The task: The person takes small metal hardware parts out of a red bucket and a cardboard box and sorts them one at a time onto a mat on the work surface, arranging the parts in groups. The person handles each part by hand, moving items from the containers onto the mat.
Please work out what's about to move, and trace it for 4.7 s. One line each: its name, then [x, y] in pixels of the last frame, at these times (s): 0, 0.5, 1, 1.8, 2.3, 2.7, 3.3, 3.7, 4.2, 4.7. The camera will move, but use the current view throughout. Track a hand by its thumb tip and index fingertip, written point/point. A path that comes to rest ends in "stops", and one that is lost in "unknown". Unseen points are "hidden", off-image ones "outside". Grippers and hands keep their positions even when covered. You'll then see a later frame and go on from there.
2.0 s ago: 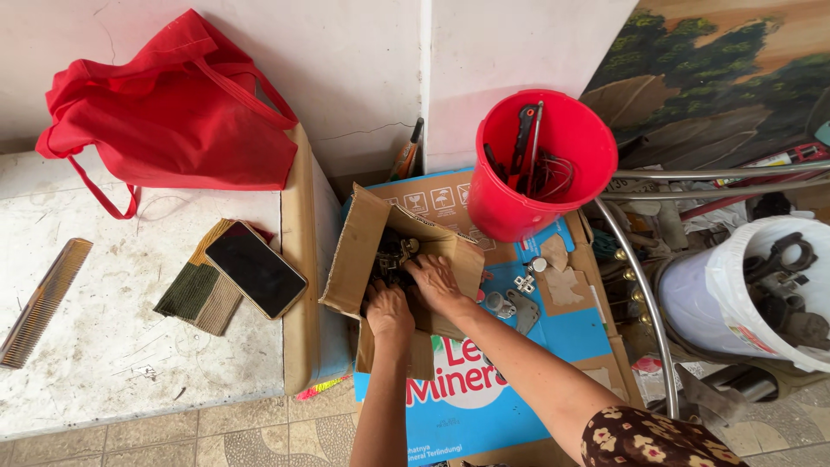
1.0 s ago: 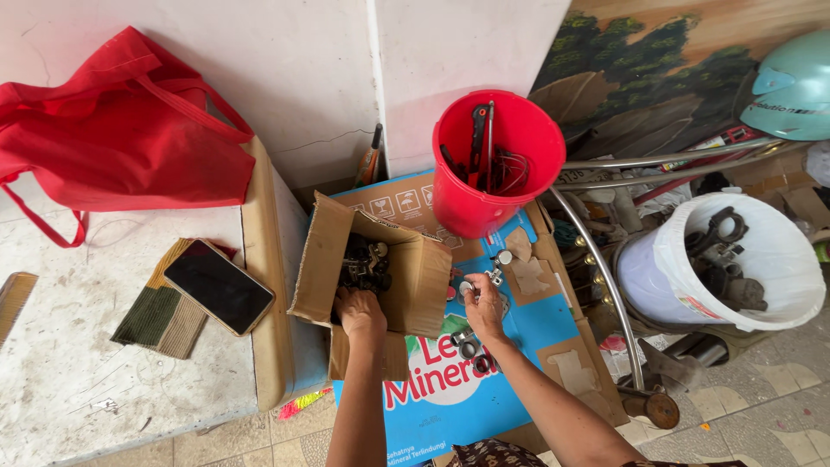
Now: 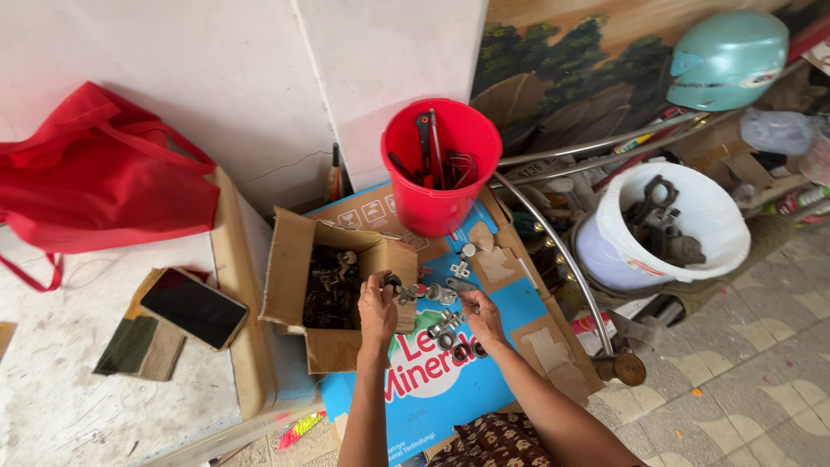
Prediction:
dark metal pipe fitting: [393, 283] [455, 304] [462, 324] hidden hidden hidden hidden hidden hidden hidden
dark grey cylindrical coupling: hidden hidden hidden hidden hidden hidden [376, 271] [408, 280] [439, 281] [455, 284]
left hand: [387, 287]/[387, 274] [452, 304]/[456, 293] [459, 323]/[461, 308] [351, 292]/[350, 279] [338, 274]/[323, 267] [337, 271]/[324, 275] [370, 281]/[370, 264] [396, 290]/[398, 272] [427, 290]/[422, 267] [423, 290]/[423, 277]
right hand: [464, 306]/[462, 298] [499, 322]/[497, 316] [497, 326]/[494, 319] [448, 313]/[444, 307] [443, 306]/[438, 300] [445, 305]/[441, 300] [425, 291]/[420, 284] [428, 279]/[424, 277] [456, 279]/[449, 278] [471, 284]/[465, 283]

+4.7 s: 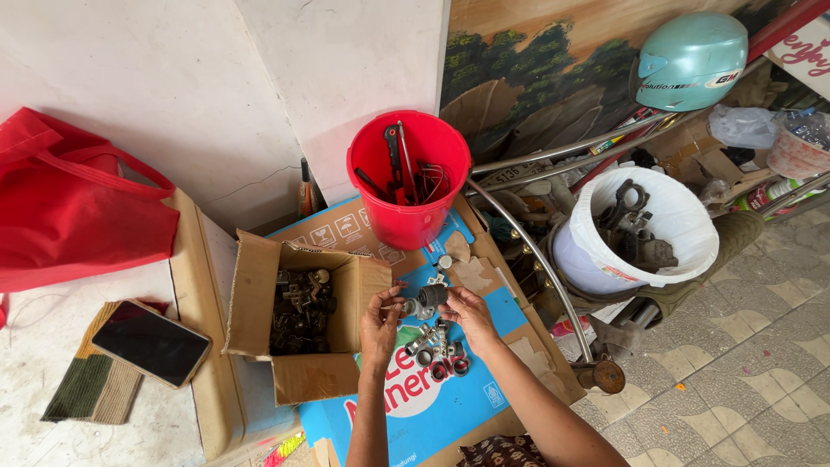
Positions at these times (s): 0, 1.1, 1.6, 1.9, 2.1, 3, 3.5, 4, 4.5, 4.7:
dark grey cylindrical coupling: [432, 296] [636, 235] hidden hidden hidden hidden hidden hidden hidden hidden
silver angled tap piece: hidden hidden hidden hidden hidden hidden [348, 285] [409, 309] hidden hidden
left hand: [399, 304]/[398, 291] [501, 279]/[505, 271] [431, 287]/[433, 278] [350, 307]/[350, 295] [316, 316]/[310, 301] [322, 291]/[308, 281] [344, 299]/[347, 289] [410, 325]/[410, 315] [328, 306]/[321, 292] [311, 294]/[294, 284]
right hand: [449, 295]/[442, 293] [621, 244]/[627, 233] [501, 264]/[497, 258] [448, 289]/[442, 285] [441, 298]/[434, 295] [435, 304]/[429, 303] [425, 300]/[419, 300] [425, 307]/[425, 307] [433, 327]/[433, 325] [433, 325]/[432, 314]

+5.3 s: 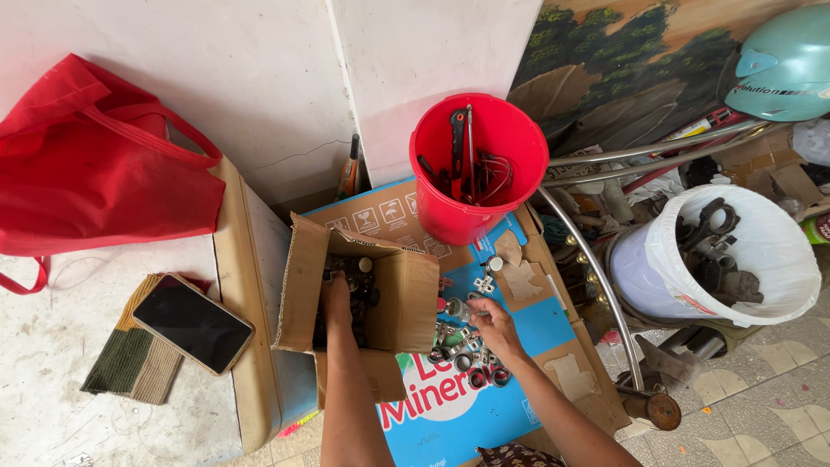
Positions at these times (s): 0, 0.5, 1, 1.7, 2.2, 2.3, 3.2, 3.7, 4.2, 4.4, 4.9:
small silver valve fitting: hidden hidden hidden hidden [421, 285] [444, 293] hidden hidden hidden hidden hidden
left hand: [342, 270]/[317, 271] [342, 273]/[313, 266] [346, 278]/[327, 256] [350, 282]/[338, 264] [420, 306]/[420, 292] [440, 311]/[442, 298] [357, 323]/[356, 311] [347, 304]/[332, 272] [343, 302]/[327, 274] [349, 298]/[326, 274] [393, 311]/[399, 299]
right hand: [473, 316]/[469, 304] [473, 308]/[467, 298] [473, 308]/[466, 297] [472, 308]/[465, 299] [457, 303]/[449, 294] [464, 303]/[451, 295] [485, 318]/[480, 307] [481, 319]/[476, 312] [484, 317]/[478, 313] [485, 319]/[480, 315] [459, 318]/[451, 312]

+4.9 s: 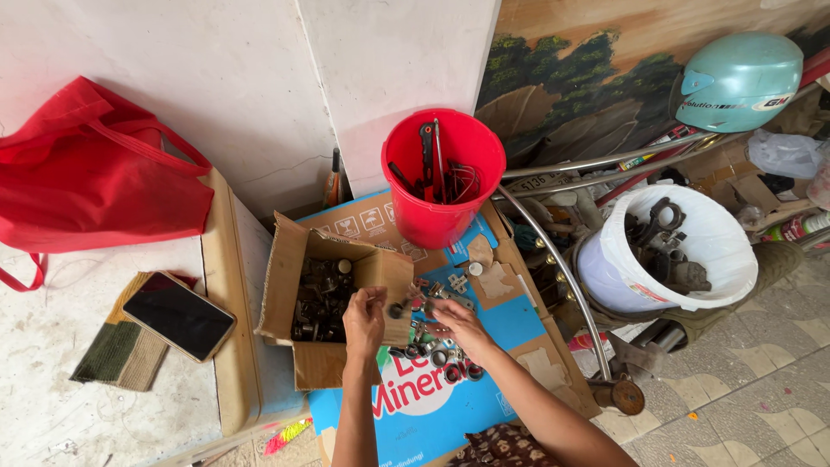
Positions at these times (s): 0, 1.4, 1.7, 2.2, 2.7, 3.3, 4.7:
small chrome fitting: hidden [413, 292] [434, 309] hidden hidden hidden hidden
valve with round silver cap: [344, 266] [344, 266] [344, 266] [344, 266] [344, 266] [351, 270] [424, 343]
left hand: [374, 303]/[380, 292] [413, 296]/[409, 289] [428, 313]/[426, 306] [351, 295]/[347, 281] [353, 281]/[343, 265] [348, 276]/[344, 269] [417, 336]/[418, 328]
right hand: [437, 311]/[430, 307] [453, 308]/[445, 308] [455, 301]/[443, 303] [460, 311]/[454, 311] [472, 312]/[465, 313] [471, 306]/[465, 308] [447, 330]/[442, 325]

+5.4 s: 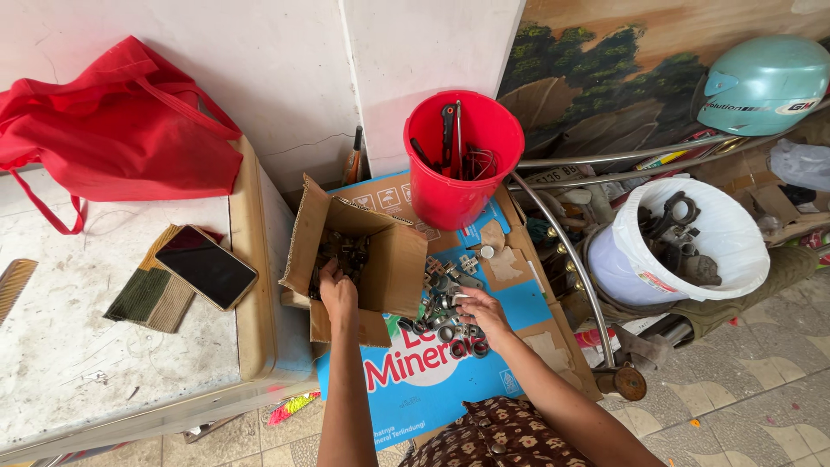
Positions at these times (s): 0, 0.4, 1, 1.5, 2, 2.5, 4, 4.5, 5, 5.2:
tap valve with cross handle: hidden hidden [357, 245] [400, 257] [460, 305] [474, 278] hidden hidden hidden hidden
metal valve with stem: hidden hidden hidden hidden hidden hidden hidden hidden [419, 270] [453, 278]
left hand: [342, 279]/[333, 257] [354, 267]/[354, 247] [369, 273]/[366, 255] [392, 271]/[393, 264] [448, 304]/[458, 303] [397, 288]/[403, 283] [349, 282]/[339, 279] [349, 281]/[350, 266] [407, 272]/[411, 256] [437, 277]/[443, 262]
right hand: [466, 304]/[462, 291] [476, 307]/[470, 296] [482, 312]/[475, 306] [465, 297]/[459, 296] [475, 297]/[470, 297] [477, 273]/[478, 270] [486, 283]/[481, 278] [489, 290]/[484, 284] [472, 290]/[465, 284] [464, 289]/[458, 272]

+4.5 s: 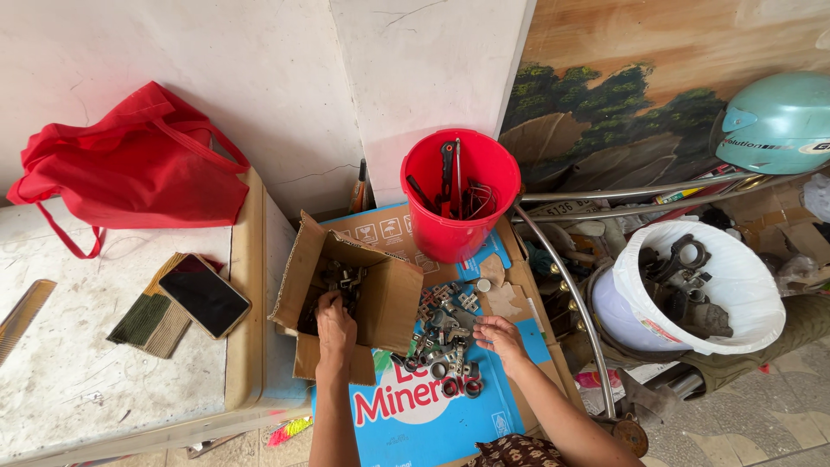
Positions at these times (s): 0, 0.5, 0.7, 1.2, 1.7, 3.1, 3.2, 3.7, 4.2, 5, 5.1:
metal valve with stem: hidden [407, 307] [441, 316] [492, 329] [487, 341] hidden hidden hidden hidden [490, 346] [490, 346]
chrome faucet part: hidden hidden hidden hidden hidden hidden hidden [381, 278] [447, 314] [471, 284] [468, 278]
left hand: [340, 312]/[341, 297] [394, 309]/[399, 292] [423, 315]/[430, 300] [428, 328]/[432, 311] [398, 331]/[404, 315] [336, 317]/[328, 306] [336, 315]/[329, 306] [377, 276]/[375, 271] [443, 300]/[443, 297] [369, 289]/[369, 281] [348, 294]/[345, 283]
right hand: [482, 326]/[478, 320] [462, 327]/[457, 320] [453, 327]/[448, 308] [491, 338]/[491, 338] [493, 349]/[496, 336] [466, 327]/[461, 323] [467, 328]/[463, 324] [472, 316]/[467, 311] [465, 310]/[455, 303] [469, 282]/[473, 279] [469, 282]/[472, 275]

